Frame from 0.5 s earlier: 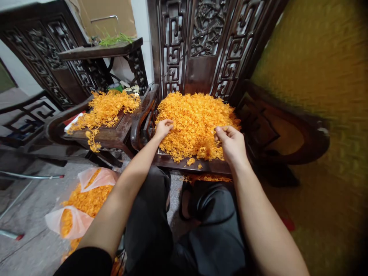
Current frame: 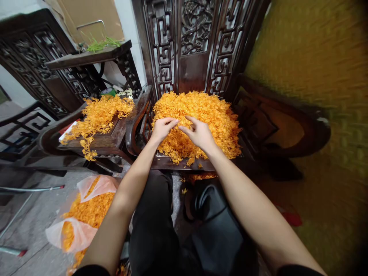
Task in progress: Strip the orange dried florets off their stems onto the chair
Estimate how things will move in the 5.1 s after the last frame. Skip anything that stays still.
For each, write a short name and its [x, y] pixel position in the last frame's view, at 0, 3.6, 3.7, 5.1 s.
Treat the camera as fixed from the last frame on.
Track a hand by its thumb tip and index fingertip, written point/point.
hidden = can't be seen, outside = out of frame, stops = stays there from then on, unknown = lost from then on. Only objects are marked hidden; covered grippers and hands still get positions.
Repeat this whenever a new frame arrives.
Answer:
bunch of orange floret stems: [185, 125] [229, 153] [240, 152] [189, 133]
right hand: [180, 126]/[183, 121] [266, 119]/[245, 126] [266, 115]/[248, 121] [180, 136]/[186, 127]

